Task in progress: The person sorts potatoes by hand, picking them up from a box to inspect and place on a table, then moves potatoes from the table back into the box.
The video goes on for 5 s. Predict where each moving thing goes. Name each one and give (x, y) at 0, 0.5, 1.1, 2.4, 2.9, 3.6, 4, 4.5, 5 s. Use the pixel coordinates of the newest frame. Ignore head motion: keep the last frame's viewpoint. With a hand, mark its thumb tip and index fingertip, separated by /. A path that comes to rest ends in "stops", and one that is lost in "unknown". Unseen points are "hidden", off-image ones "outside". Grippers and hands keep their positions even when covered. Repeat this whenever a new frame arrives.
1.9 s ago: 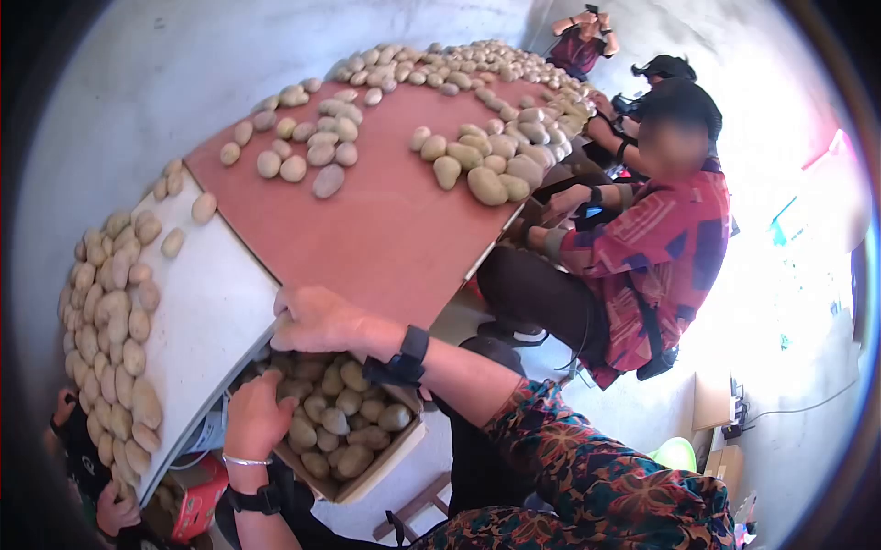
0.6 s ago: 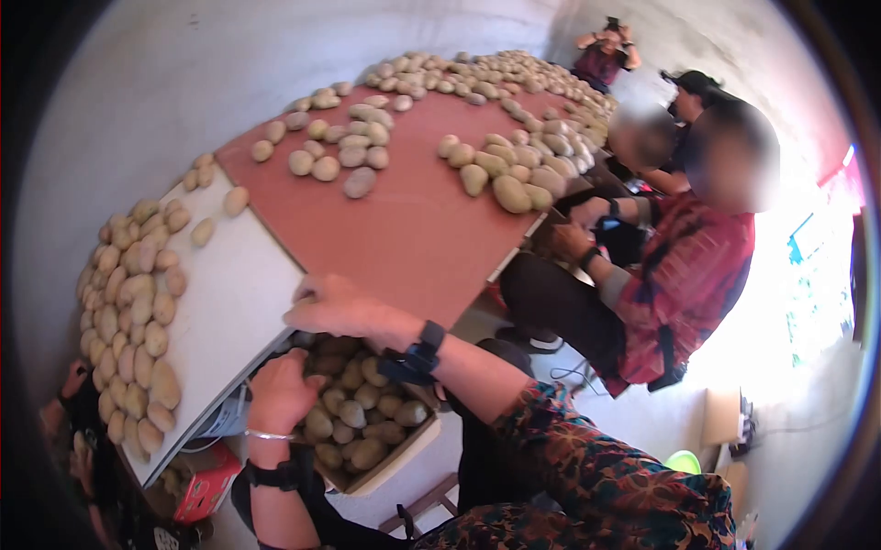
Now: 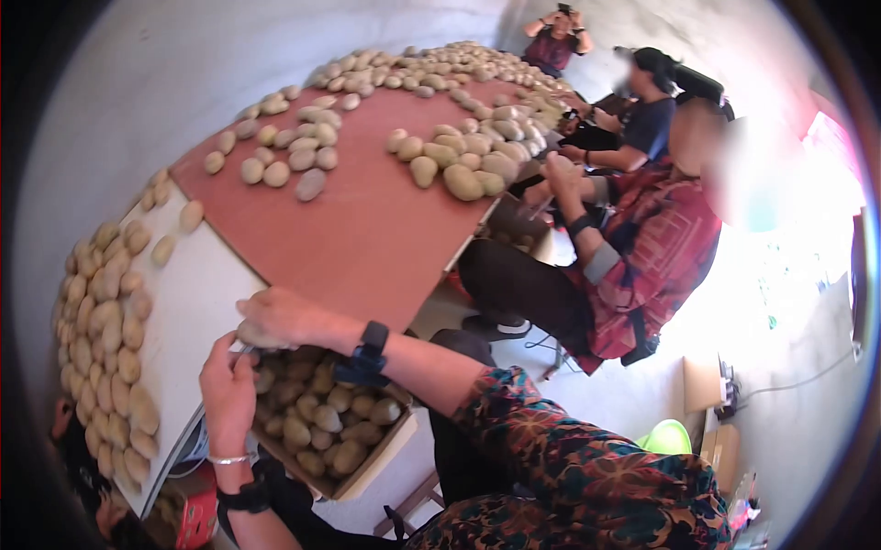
elongated tan potato: (259, 334) (260, 342) (236, 328) (244, 333) (248, 370) (292, 284) (281, 305) (230, 316) (231, 319)
left hand: (247, 363)/(248, 339) (259, 357)/(248, 338) (228, 340)/(234, 345) (259, 343)/(236, 324) (262, 382)/(251, 370) (245, 428)/(233, 426) (281, 385)/(264, 378) (232, 340)/(236, 325) (236, 336)/(222, 318)
right hand: (240, 301)/(261, 328) (244, 304)/(267, 346) (238, 303)/(244, 324) (227, 305)/(236, 308) (238, 347)/(242, 347) (284, 240)/(277, 272) (259, 270)/(259, 295) (225, 291)/(211, 290) (236, 328)/(214, 310)

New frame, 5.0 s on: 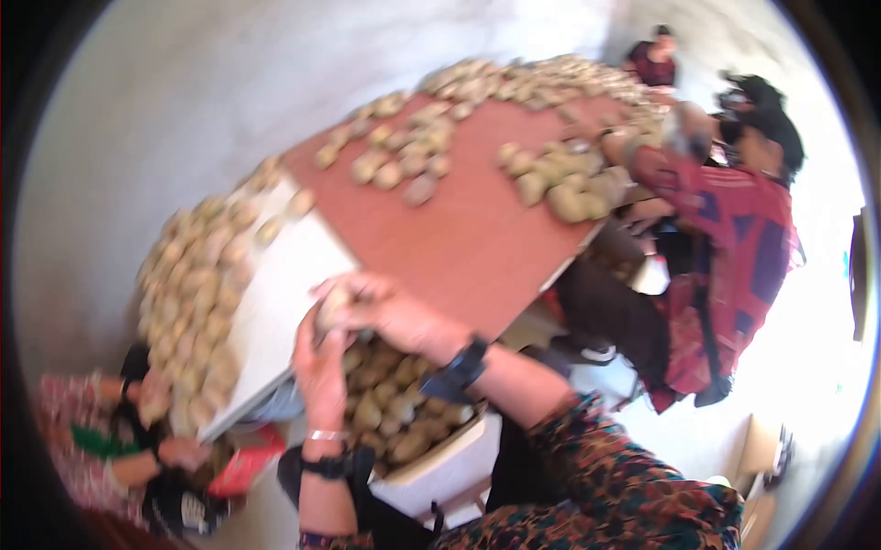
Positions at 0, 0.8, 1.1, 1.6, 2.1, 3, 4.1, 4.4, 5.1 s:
elongated tan potato: (333, 307) (349, 314) (355, 323) (343, 327) (337, 320) (320, 318) (328, 324) (331, 351) (342, 389)
left hand: (335, 322)/(323, 303) (326, 318)/(357, 318) (335, 315)/(370, 326) (316, 325)/(362, 328) (315, 328)/(361, 350) (304, 331)/(338, 338) (326, 347)/(306, 320) (323, 360)/(311, 340) (317, 367)/(309, 369)
right hand: (337, 316)/(319, 296) (347, 282)/(335, 304) (342, 293)/(338, 299) (325, 294)/(323, 305) (313, 327)/(328, 326) (321, 317)/(310, 311) (342, 329)/(326, 304) (354, 299)/(349, 295) (346, 303)/(345, 303)

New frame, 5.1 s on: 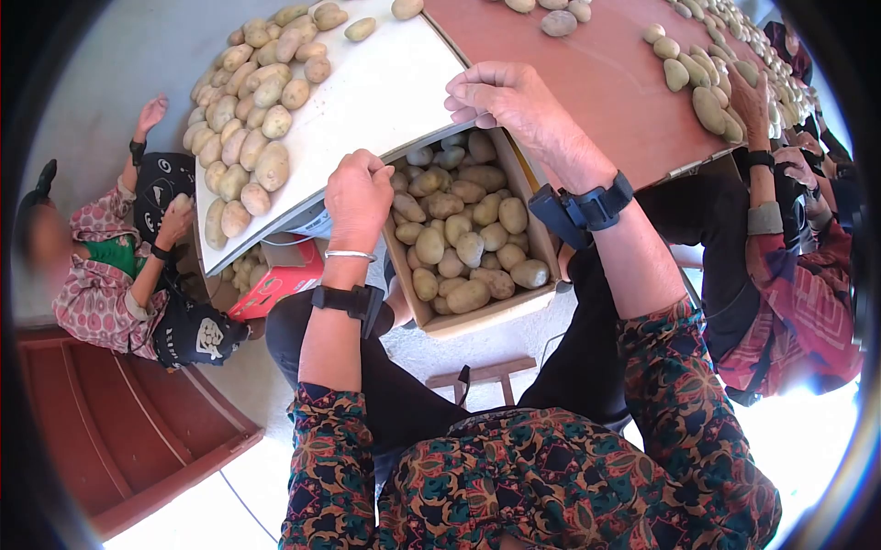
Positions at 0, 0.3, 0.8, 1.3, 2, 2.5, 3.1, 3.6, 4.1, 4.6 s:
large oblong yellowish potato: (271, 165) (271, 165) (271, 165) (271, 165) (272, 158) (273, 143) (284, 150) (293, 156) (287, 156) (298, 146)
left hand: (388, 172)/(378, 172) (392, 161)/(383, 161) (402, 179)/(392, 170) (408, 182)/(398, 168) (285, 166)/(263, 155) (279, 160)/(257, 142) (285, 165)/(272, 152) (299, 172)/(281, 147) (292, 171)/(274, 153) (311, 159)/(282, 146)
right hand: (455, 87)/(451, 91) (457, 88)/(451, 91) (462, 120)/(462, 124) (462, 131)/(464, 125) (460, 140)/(466, 132) (445, 146)/(451, 137) (436, 151)/(439, 139) (435, 160)/(434, 144) (441, 169)/(439, 151) (443, 171)/(445, 152)

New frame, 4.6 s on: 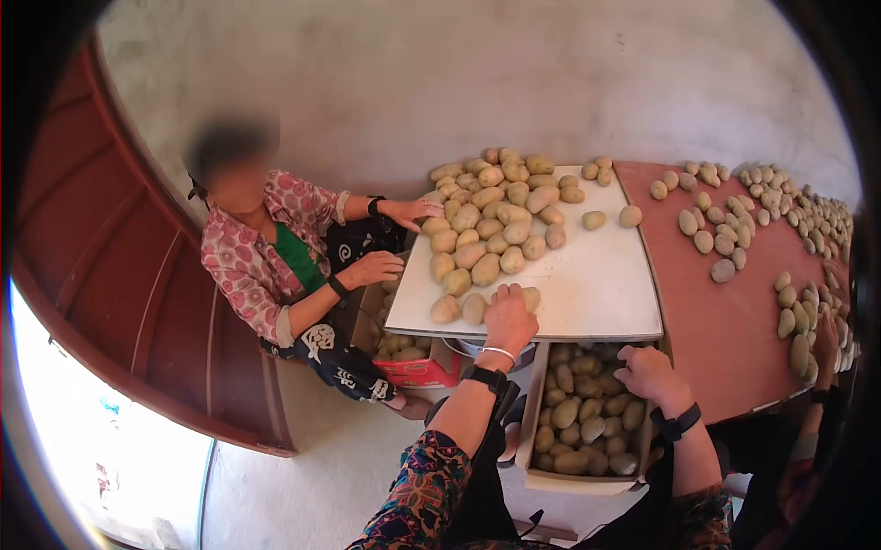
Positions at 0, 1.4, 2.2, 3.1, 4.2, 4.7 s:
left hand: (532, 316)/(517, 293) (542, 319)/(527, 292) (543, 313)/(530, 281) (541, 323)/(532, 294) stops
right hand: (619, 375)/(624, 360) (631, 385)/(637, 373) stops

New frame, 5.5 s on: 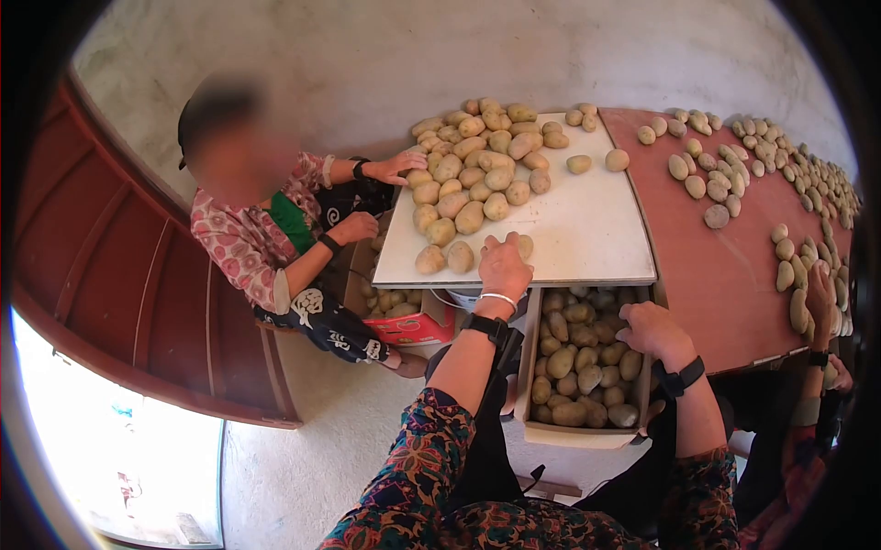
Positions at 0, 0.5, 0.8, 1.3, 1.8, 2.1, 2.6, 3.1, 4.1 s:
right hand: (622, 336)/(630, 325) (625, 348)/(632, 337) (625, 347)/(633, 334) (638, 301)/(644, 274) (630, 290)/(637, 265) (624, 287)/(634, 276) (614, 273)/(631, 266) (610, 306)/(622, 295) (615, 293)/(626, 286)

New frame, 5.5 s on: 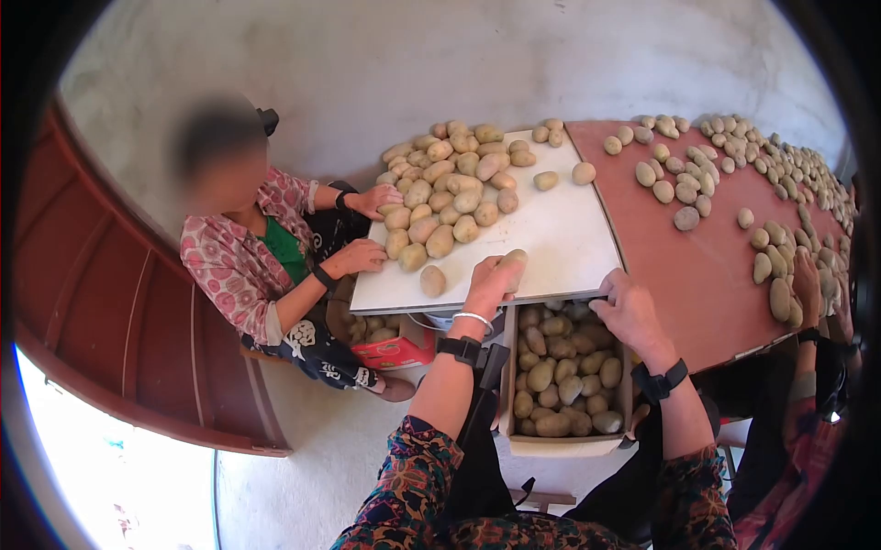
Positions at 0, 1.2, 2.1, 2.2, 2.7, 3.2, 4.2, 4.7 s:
large oblong yellowish potato: (512, 265) (588, 293) (581, 284) (547, 255) (554, 265) (563, 269) (557, 264) (548, 258)
left hand: (517, 262)/(511, 266) (572, 265)/(586, 305) (587, 309)/(569, 293) (567, 270)/(552, 258) (560, 284)/(542, 259) (540, 255)/(555, 262) (542, 257)/(558, 255) (533, 250)/(551, 251)
right hand: (596, 303)/(610, 294) (596, 283)/(594, 286) (588, 264)/(588, 283) (600, 248)/(589, 267) (560, 267)/(556, 264) (562, 279)/(562, 245) (582, 282)/(595, 245) (561, 300)/(566, 266)

